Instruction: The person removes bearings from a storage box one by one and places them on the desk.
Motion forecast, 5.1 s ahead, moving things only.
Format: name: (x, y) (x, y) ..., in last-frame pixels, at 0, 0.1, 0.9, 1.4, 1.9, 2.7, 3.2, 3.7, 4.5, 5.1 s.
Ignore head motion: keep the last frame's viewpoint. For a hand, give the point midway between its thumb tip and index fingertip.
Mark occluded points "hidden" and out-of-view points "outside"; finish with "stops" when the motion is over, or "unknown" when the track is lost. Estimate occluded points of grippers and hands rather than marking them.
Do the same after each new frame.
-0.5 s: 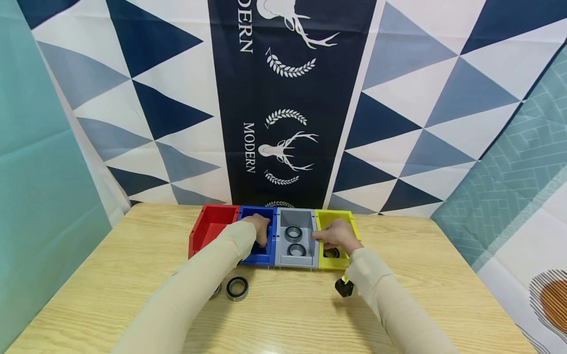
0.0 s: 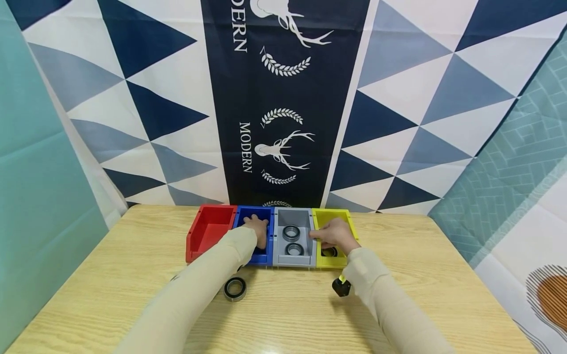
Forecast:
black and silver bearing: hidden hidden (261, 241) (258, 236) (255, 242) (260, 253) (263, 266) (265, 283) (262, 292) (261, 291)
left hand: (275, 233) (275, 233) (278, 231) (273, 238) (270, 250) (275, 261) (279, 276) (279, 292) (276, 302) (275, 246)

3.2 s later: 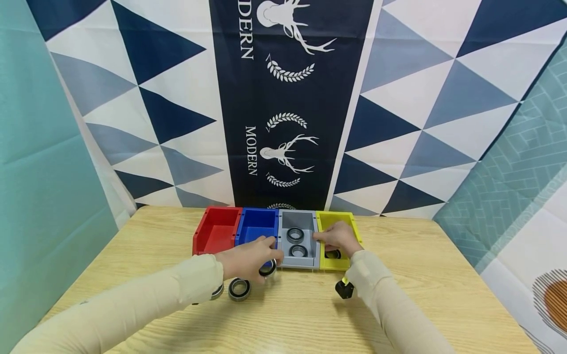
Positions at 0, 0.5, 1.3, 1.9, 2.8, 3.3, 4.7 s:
black and silver bearing: (267, 266) (269, 283) (266, 292) stops
left hand: (283, 276) (282, 292) (280, 302) (279, 247) (251, 229) stops
right hand: (326, 241) (326, 241) (326, 239) (326, 240) (316, 217) (305, 234) (302, 248)

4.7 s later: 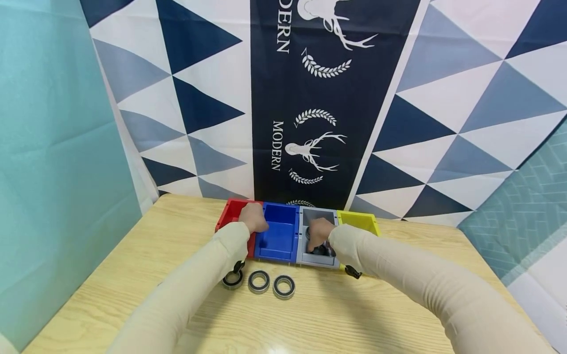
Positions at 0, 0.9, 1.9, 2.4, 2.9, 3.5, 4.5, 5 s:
black and silver bearing: (319, 251) (318, 251) (311, 237) (311, 241) (312, 258) (310, 282) (305, 291) (310, 288)
right hand: (321, 247) (320, 247) (315, 236) (315, 239) (317, 257) (315, 281) (311, 291) (318, 294)

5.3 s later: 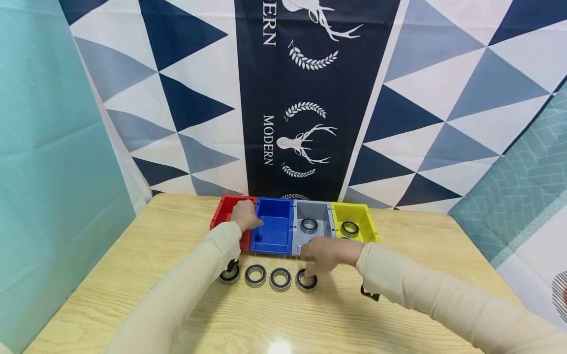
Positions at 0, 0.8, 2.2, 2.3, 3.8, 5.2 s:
black and silver bearing: (308, 225) (308, 225) (303, 230) (303, 230) (306, 229) (319, 253)
right hand: (314, 267) (317, 228) (312, 222) (311, 222) (310, 230) (323, 255)

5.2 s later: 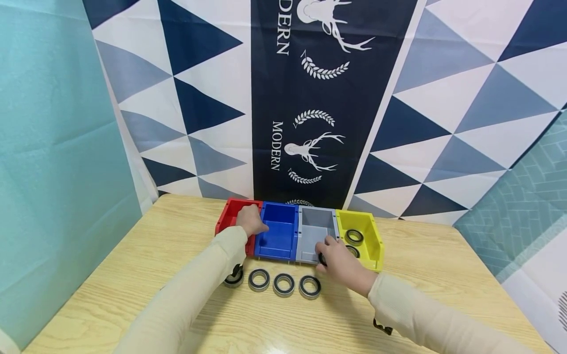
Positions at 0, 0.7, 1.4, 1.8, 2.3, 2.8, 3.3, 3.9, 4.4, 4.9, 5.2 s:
black and silver bearing: (323, 259) (329, 276) (330, 288) stops
left hand: (274, 224) (273, 225) (273, 224) (276, 226) (290, 201) (307, 212) (311, 226) (316, 236) stops
right hand: (328, 261) (334, 280) (335, 290) (334, 292) (353, 273) (365, 247) (359, 244) (359, 251) stops

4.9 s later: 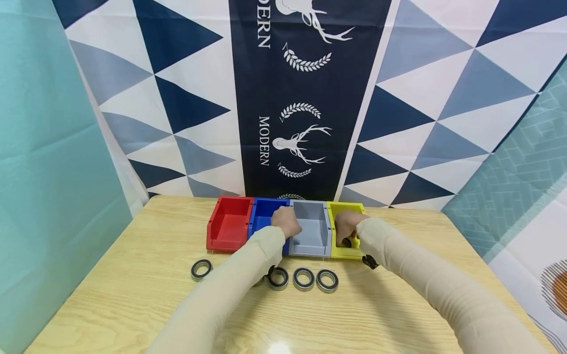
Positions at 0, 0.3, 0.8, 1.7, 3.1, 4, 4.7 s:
black and silver bearing: (346, 242) (346, 242) (346, 242) (347, 241) (344, 233) (347, 241) (349, 255)

